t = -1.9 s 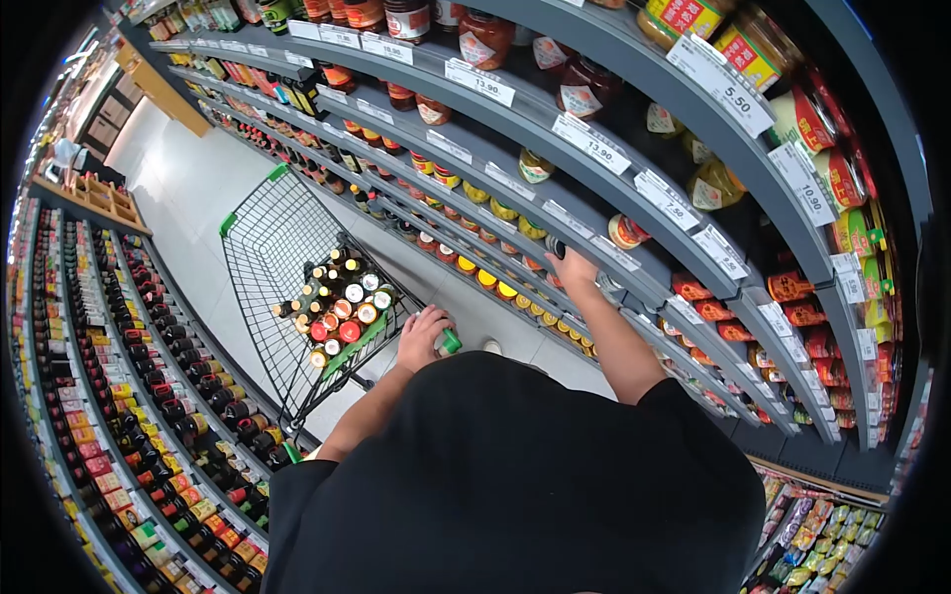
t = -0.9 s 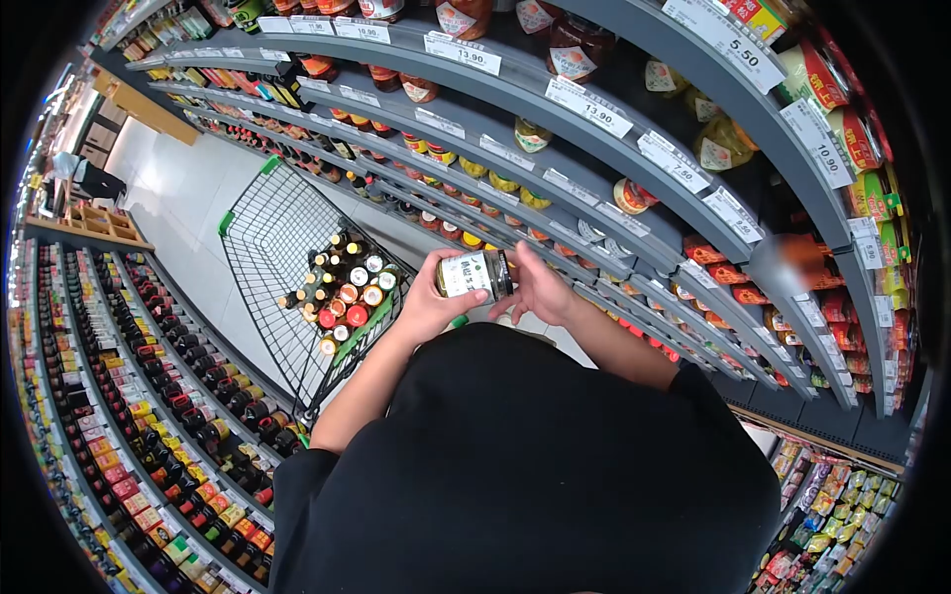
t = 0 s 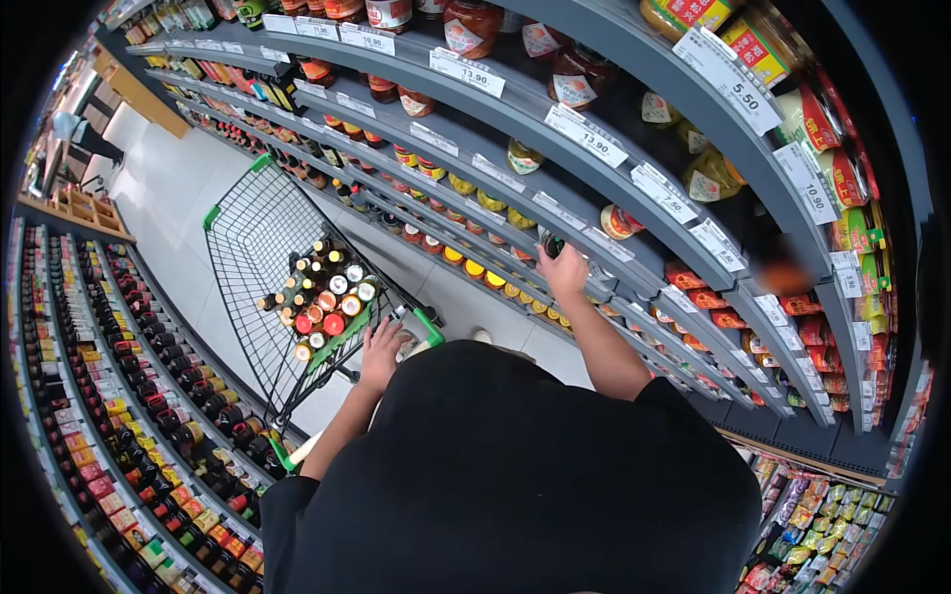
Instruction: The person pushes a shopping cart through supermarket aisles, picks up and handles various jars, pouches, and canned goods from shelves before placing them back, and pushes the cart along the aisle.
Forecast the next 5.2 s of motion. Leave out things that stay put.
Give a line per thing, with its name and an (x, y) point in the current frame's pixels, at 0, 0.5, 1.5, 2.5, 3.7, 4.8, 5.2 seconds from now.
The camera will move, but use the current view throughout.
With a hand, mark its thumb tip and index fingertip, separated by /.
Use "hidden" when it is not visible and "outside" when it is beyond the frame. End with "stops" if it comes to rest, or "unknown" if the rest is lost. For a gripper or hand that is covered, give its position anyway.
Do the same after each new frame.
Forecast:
wire shopping cart with green trim: (294, 290) (294, 290) (272, 282) (235, 266) (224, 232) stops
jar of pickled peppers with green lid: (520, 217) (520, 217) (520, 217) (520, 217) (478, 193) (307, 211) (291, 215)
left hand: (416, 355)/(409, 336) (415, 356)/(408, 337) (391, 353)/(388, 337) (342, 286)/(326, 281) (309, 253)/(303, 258) (267, 219)/(244, 175) (264, 215)/(242, 176)
right hand: (538, 245)/(563, 232) (541, 233)/(563, 216) (406, 326)/(415, 316) (463, 227)/(484, 202) (447, 180)/(468, 160) (280, 152)/(272, 175) (284, 152)/(265, 177)

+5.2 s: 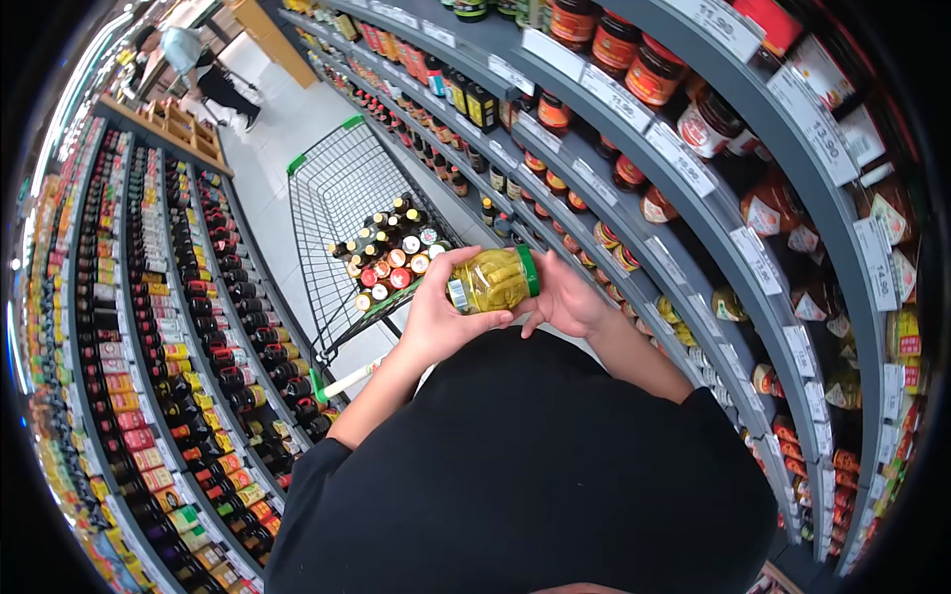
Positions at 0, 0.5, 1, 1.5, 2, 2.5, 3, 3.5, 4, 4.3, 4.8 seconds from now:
wire shopping cart with green trim: (369, 241) (369, 241) (369, 224) (369, 234) (368, 233) (363, 233) (360, 230) (356, 223) (349, 210) stops
jar of pickled peppers with green lid: (492, 281) (615, 295) (652, 284) (648, 283) hidden hidden hidden hidden hidden hidden hidden
sauce jar with red lid and yellow label: (626, 257) (626, 257) (626, 257) (626, 257) (626, 257) (610, 240) (595, 225) (589, 225) (492, 248) (471, 254) (586, 222)
left hand: (506, 315)/(474, 248) (496, 312)/(492, 284) (473, 322)/(471, 299) (474, 319)/(471, 302) (476, 318)/(470, 305) (474, 317)/(467, 305) (469, 311)/(464, 300) (459, 299)/(453, 289) (462, 280)/(448, 228) (458, 281)/(460, 228) (442, 274)/(459, 242)
right hand: (544, 245)/(500, 256) (617, 292)/(622, 292) (634, 280)/(654, 281) (639, 274)/(663, 262) (616, 275)/(637, 262) (590, 232)/(606, 215) (582, 224)/(599, 213) (572, 229)/(598, 217) (514, 230)/(493, 236) (490, 241)/(476, 248) (566, 231)/(599, 217)

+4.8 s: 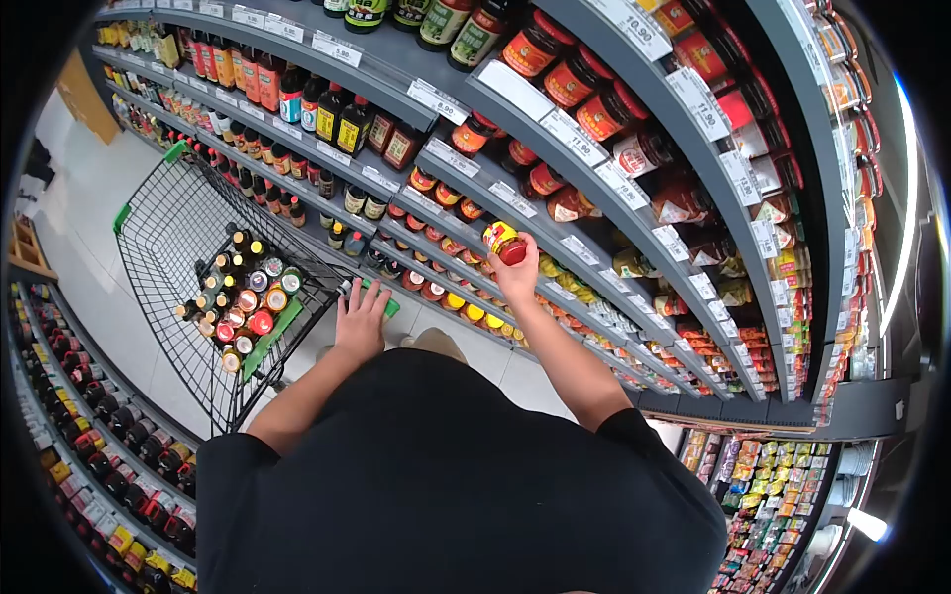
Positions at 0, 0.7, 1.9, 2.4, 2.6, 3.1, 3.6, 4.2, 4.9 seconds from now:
wire shopping cart with green trim: (220, 279) (211, 279) (204, 273) (198, 275) (198, 268) (198, 262) (201, 257) stops
sauce jar with red lid and yellow label: (505, 244) (494, 242) (490, 231) hidden hidden hidden hidden hidden hidden
left hand: (376, 331)/(386, 293) (362, 343)/(374, 305) (361, 334)/(367, 294) (298, 336)/(282, 314) (287, 362)/(266, 345) (254, 366)/(244, 372) (254, 360)/(247, 380) (254, 358)/(251, 372) (253, 356)/(251, 371)
right hand: (490, 257)/(519, 238) (487, 255)/(505, 230) (488, 246)/(502, 224) (336, 326)/(351, 322) (335, 324)/(355, 322) (332, 297)/(352, 296) (326, 294)/(342, 295) (325, 293)/(344, 294) (343, 317)/(347, 295)

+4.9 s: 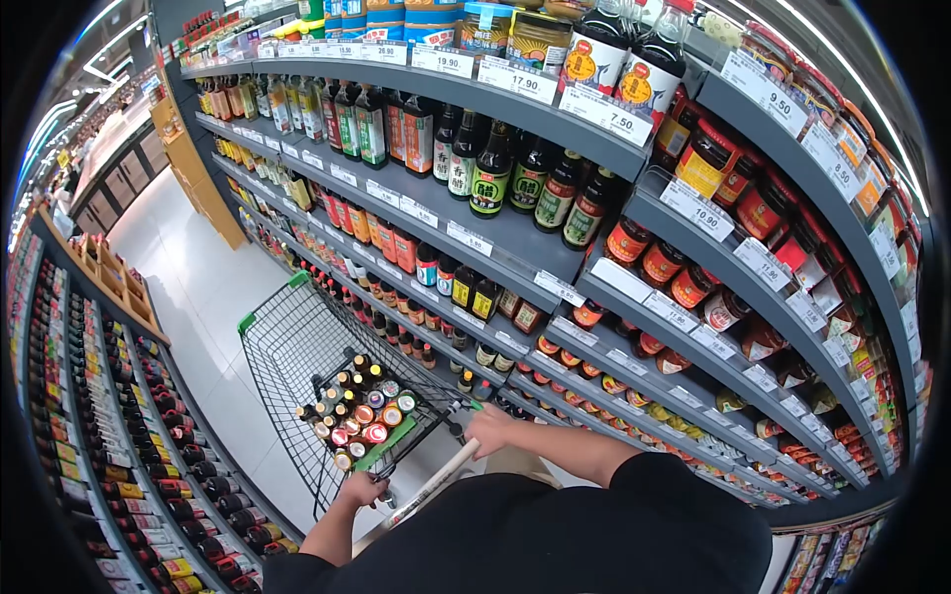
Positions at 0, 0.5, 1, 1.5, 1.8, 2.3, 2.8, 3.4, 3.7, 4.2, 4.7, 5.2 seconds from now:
wire shopping cart with green trim: (334, 386) (336, 383) (336, 384) (327, 376) (319, 372) (296, 352) (290, 345) (284, 329) (281, 322) (274, 317) (260, 308) (241, 302)
left hand: (387, 480)/(382, 491) (386, 478)/(382, 488) (395, 479)/(381, 488) (384, 466)/(381, 474) (374, 456)/(369, 463) (355, 437)/(353, 447) (335, 425)/(335, 434) (320, 413)/(319, 422) (317, 409)/(315, 419) (307, 404)/(305, 414) (288, 394)/(289, 404) (269, 374)/(264, 385)
right hand: (475, 457)/(479, 439) (476, 450)/(480, 439) (482, 442)/(484, 434) (477, 427)/(480, 419) (463, 415)/(468, 407) (440, 396)/(443, 388) (418, 381)/(418, 371) (400, 373)/(401, 364) (397, 369)/(399, 361) (385, 365)/(387, 357) (364, 356)/(367, 349) (337, 343)/(342, 338)

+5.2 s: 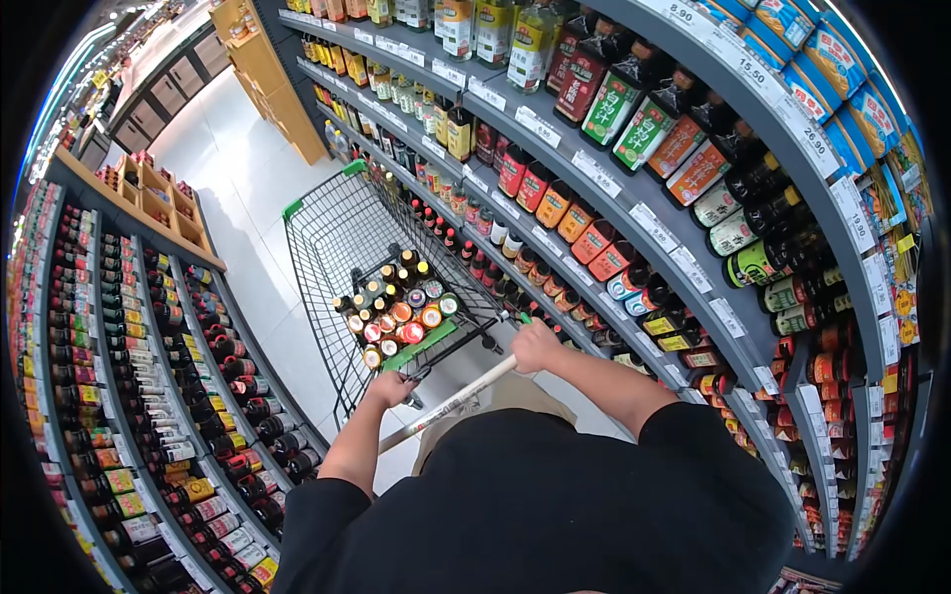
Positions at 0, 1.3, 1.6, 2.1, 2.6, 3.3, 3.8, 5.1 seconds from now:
wire shopping cart with green trim: (377, 282) (351, 256) (344, 245) (347, 230) (328, 219) (318, 205) (306, 193) (281, 184)
left hand: (417, 378)/(405, 386) (386, 352)/(379, 362) (378, 346)/(372, 355) (372, 333)/(362, 342) (342, 318)/(331, 332) (324, 301)/(314, 317) (311, 289)/(302, 304) (289, 252)/(288, 261)
right hand: (522, 358)/(527, 351) (486, 333)/(493, 325) (478, 322)/(483, 315) (472, 296)/(473, 288) (444, 281)/(446, 274) (415, 276)/(426, 263) (386, 236)/(395, 211) (371, 196)/(385, 191)

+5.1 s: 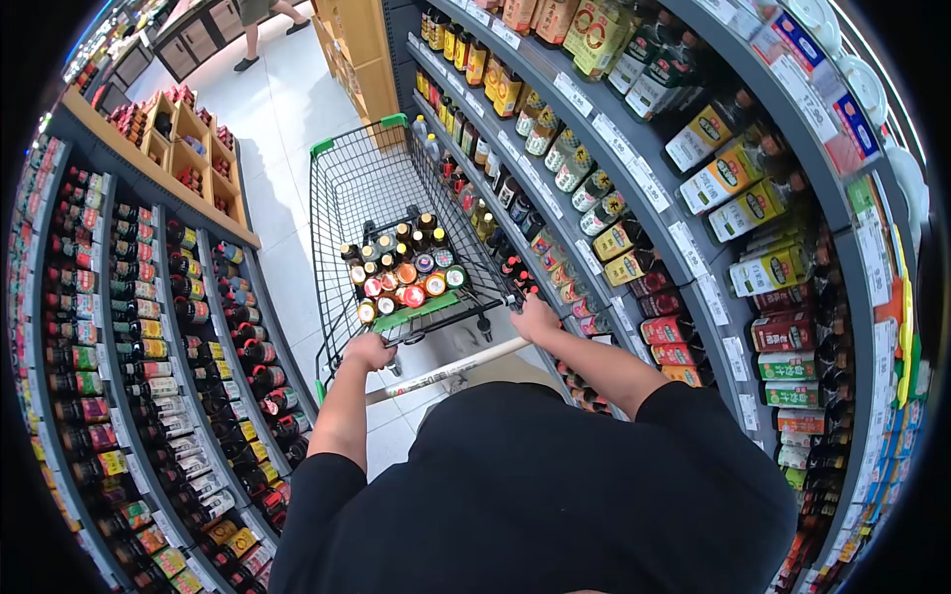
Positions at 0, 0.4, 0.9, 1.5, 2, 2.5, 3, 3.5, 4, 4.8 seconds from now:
wire shopping cart with green trim: (389, 245) (382, 218) (378, 187) (375, 171) (374, 163) (373, 151) (366, 135) (351, 130) (341, 119) (327, 105)
left hand: (392, 345)/(386, 349) (395, 323)/(388, 330) (391, 309)/(376, 310) (383, 279)/(374, 287) (379, 265)/(368, 275) (375, 253)/(364, 264) (365, 234)/(355, 244) (354, 220)/(349, 230) (347, 200)/(340, 211) (336, 175)/(332, 186)
right hand: (512, 310)/(527, 304) (513, 276)/(525, 272) (505, 246)/(517, 244) (495, 222)/(507, 221) (490, 212)/(503, 210) (483, 202)/(496, 200) (472, 181)/(484, 180) (459, 176)/(473, 172) (449, 157)/(462, 154) (433, 125)/(443, 123)

